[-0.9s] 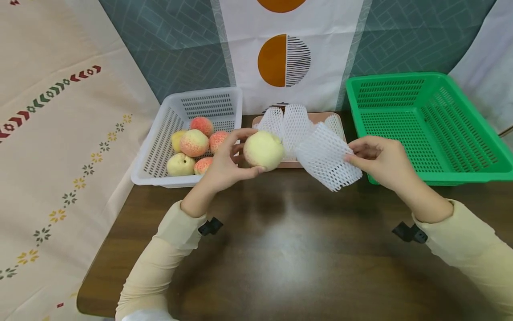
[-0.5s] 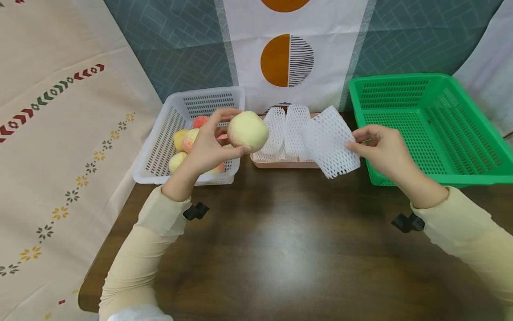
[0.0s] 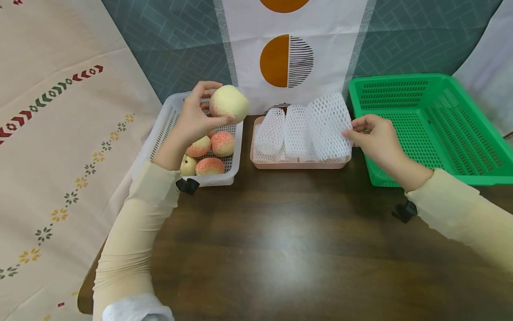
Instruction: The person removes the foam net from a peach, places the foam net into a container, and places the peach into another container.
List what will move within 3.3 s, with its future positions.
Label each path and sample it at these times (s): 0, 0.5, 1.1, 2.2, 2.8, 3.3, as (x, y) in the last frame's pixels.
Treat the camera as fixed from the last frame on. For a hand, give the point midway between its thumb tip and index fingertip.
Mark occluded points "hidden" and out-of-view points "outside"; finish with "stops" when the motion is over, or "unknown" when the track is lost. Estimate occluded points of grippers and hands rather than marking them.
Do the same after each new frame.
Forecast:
pale yellow peach with a pink blush: (229, 104) (218, 93) (215, 106) (215, 120) (219, 119) (225, 123)
left hand: (225, 102) (213, 87) (211, 101) (212, 115) (215, 114) (216, 118)
right hand: (345, 130) (342, 126) (339, 127) (335, 136) (337, 131) (338, 131)

